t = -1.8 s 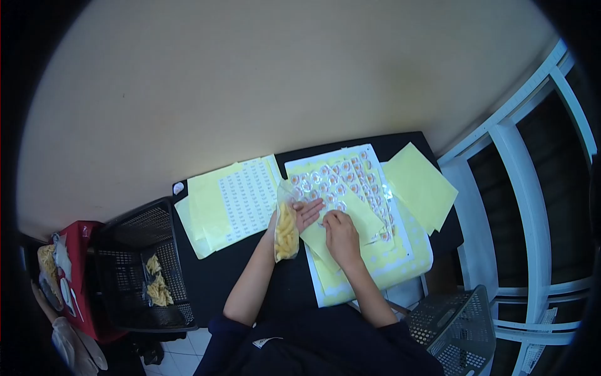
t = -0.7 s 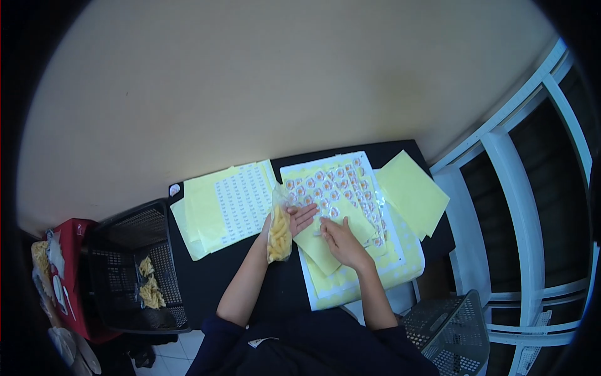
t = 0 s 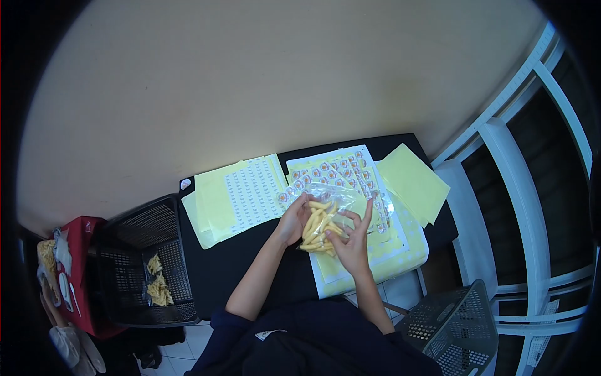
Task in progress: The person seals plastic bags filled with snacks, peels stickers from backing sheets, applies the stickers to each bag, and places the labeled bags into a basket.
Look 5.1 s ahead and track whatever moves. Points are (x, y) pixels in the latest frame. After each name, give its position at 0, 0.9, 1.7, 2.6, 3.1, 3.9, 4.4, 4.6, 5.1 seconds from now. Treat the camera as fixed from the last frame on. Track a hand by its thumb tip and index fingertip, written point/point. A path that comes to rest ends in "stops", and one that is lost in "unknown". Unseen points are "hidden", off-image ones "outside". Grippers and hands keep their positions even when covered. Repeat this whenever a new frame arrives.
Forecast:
clear zip bag of yellow snacks: (323, 222) (228, 258) (211, 279) (234, 240) (229, 249) (231, 252) (296, 322) (337, 349) (407, 374)
round logo sticker: hidden (226, 255) (214, 275) (248, 245) (240, 255) (244, 255) (294, 321) (330, 348) hidden
left hand: (305, 195)/(319, 197) (239, 270)/(240, 227) (223, 292)/(228, 244) (246, 252)/(247, 221) (230, 240)/(243, 227) (240, 241)/(248, 235) (295, 308)/(305, 303) (329, 348)/(338, 336) outside/(401, 366)
right hand: (327, 233)/(370, 201) (233, 247)/(231, 244) (222, 274)/(219, 269) (250, 250)/(291, 215) (246, 266)/(258, 265) (243, 268)/(290, 242) (297, 332)/(344, 327) (333, 354)/(371, 348) outside/(425, 374)

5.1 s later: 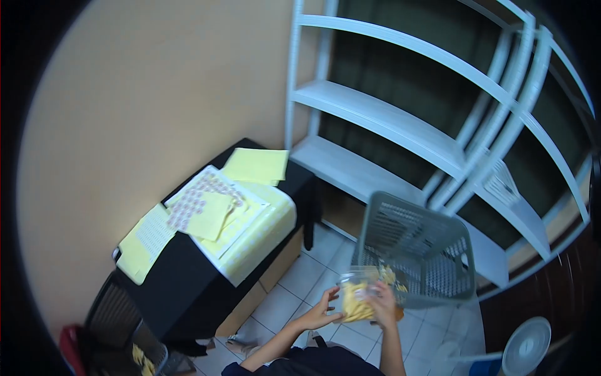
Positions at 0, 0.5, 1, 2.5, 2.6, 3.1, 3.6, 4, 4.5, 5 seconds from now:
clear zip bag of yellow snacks: (358, 295) (383, 270) (382, 290) hidden hidden hidden hidden hidden hidden hidden
clear zip bag of yellow snacks: hidden hidden hidden (134, 371) (134, 371) (149, 372) (138, 368) (107, 350) (113, 314) (118, 262)
left hand: (343, 313)/(337, 289) outside outside outside (131, 375)/(133, 375) (140, 367)/(145, 368) outside/(139, 375) (108, 356)/(109, 353) (105, 306)/(107, 303) (108, 254)/(112, 253)
right hand: (367, 297)/(376, 284) (389, 266)/(391, 266) (327, 260)/(324, 254) (163, 339)/(162, 322) (166, 338)/(165, 322) (154, 339)/(155, 322) (153, 338)/(154, 321) (165, 340)/(163, 323) (191, 318)/(189, 315) (129, 250)/(129, 240)

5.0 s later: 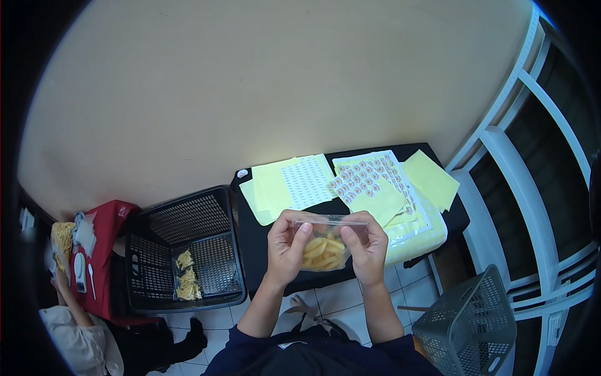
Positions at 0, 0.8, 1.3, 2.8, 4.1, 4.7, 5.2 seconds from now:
clear zip bag of yellow snacks: (324, 244) (366, 233) (398, 233) (353, 230) (352, 235) (351, 230) (355, 228)
left hand: (307, 224)/(312, 223) (356, 220)/(344, 209) (378, 217)/(366, 205) (342, 214)/(318, 193) (342, 217)/(300, 192) (339, 216)/(304, 195) (342, 213)/(307, 191)
right hand: (342, 233)/(346, 220) (367, 218)/(368, 214) (386, 215)/(388, 207) (344, 213)/(346, 209) (352, 213)/(350, 211) (353, 210)/(351, 208) (362, 205)/(359, 204)

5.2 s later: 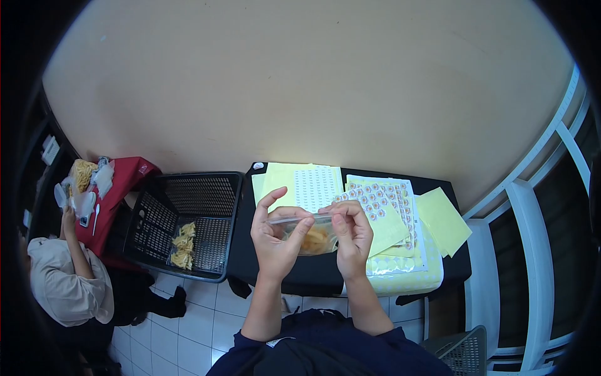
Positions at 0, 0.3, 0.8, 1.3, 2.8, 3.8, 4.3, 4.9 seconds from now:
clear zip bag of yellow snacks: (312, 236) (314, 236) (308, 236) (313, 238) (332, 250) (337, 254) (333, 269) (333, 268)
left hand: (312, 219)/(284, 189) (315, 220)/(291, 191) (286, 219)/(286, 218) (305, 224)/(304, 221) (332, 241)/(330, 239) (321, 229)/(327, 226) (359, 246)/(362, 231) (356, 252)/(361, 231)
right hand: (332, 217)/(331, 216) (338, 217)/(338, 217) (343, 216)/(341, 215) (319, 225)/(322, 223) (341, 242)/(344, 241) (383, 223)/(384, 218) (376, 222)/(376, 218) (378, 215)/(379, 215)

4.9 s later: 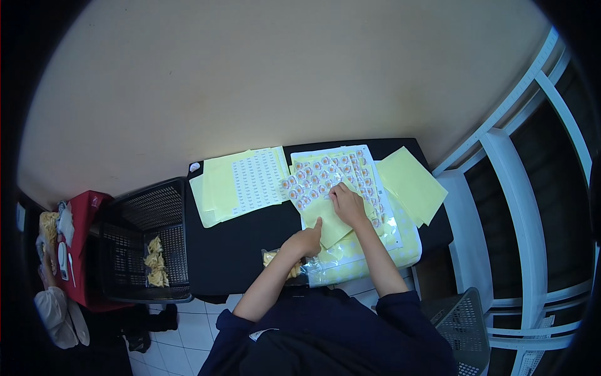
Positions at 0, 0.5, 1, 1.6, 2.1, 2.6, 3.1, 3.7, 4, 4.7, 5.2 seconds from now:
clear zip bag of yellow snacks: (293, 267) (294, 265) (301, 253) (278, 259) (256, 251) (269, 254) (275, 251) (274, 257) (283, 257) (335, 262) (300, 266)
round logo sticker: (333, 193) (341, 186) (342, 223) (302, 246) (288, 248) (280, 259) (281, 259) (281, 259) (288, 263) (338, 264) (304, 272)
left hand: (314, 245)/(317, 218) (311, 244)/(317, 216) (300, 220)/(296, 202) (284, 255)/(266, 227) (261, 268)/(230, 236) (273, 275)/(255, 243) (281, 278)/(261, 246) (282, 283)/(253, 261) (284, 262)/(259, 239) (332, 261)/(320, 242) (300, 261)/(279, 245)
right hand: (333, 196)/(334, 195) (339, 186)/(339, 189) (348, 225)/(337, 225) (308, 243)/(288, 246) (297, 249)/(297, 241) (285, 258)/(283, 256) (283, 259)/(281, 252) (282, 264)/(305, 232) (291, 264)/(321, 229) (338, 272)/(368, 236) (305, 280)/(334, 237)

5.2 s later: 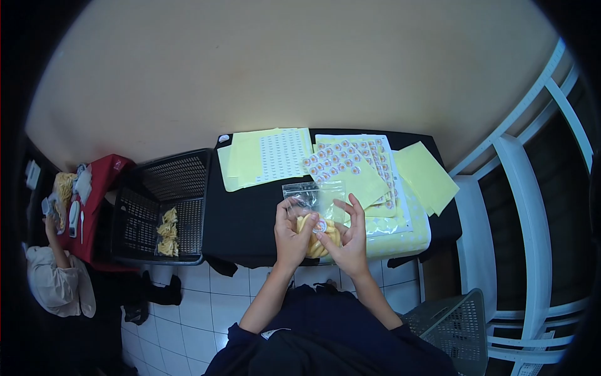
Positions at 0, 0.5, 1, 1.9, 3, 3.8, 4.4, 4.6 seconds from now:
clear zip bag of yellow snacks: (316, 220) (269, 220) (231, 213) (230, 214) (228, 212) (223, 215) stops
round logo sticker: (319, 227) (270, 224) (232, 212) (230, 214) (230, 213) hidden hidden hidden
small white label: hidden hidden hidden (264, 175) (231, 187) (212, 202) stops
yellow sheet of small white labels: (271, 155) (271, 155) (271, 155) (264, 156) (242, 156) stops
left hand: (317, 215)/(299, 199) (270, 224)/(263, 209) (227, 212)/(225, 205) (224, 212)/(223, 204) (232, 216)/(223, 199) stops
right hand: (320, 233)/(350, 196) (274, 224)/(293, 198) (247, 190)/(258, 175) (261, 180)/(264, 173) (232, 191)/(234, 189) (215, 203)/(219, 201) (220, 200)/(226, 195) (216, 202)/(225, 194)

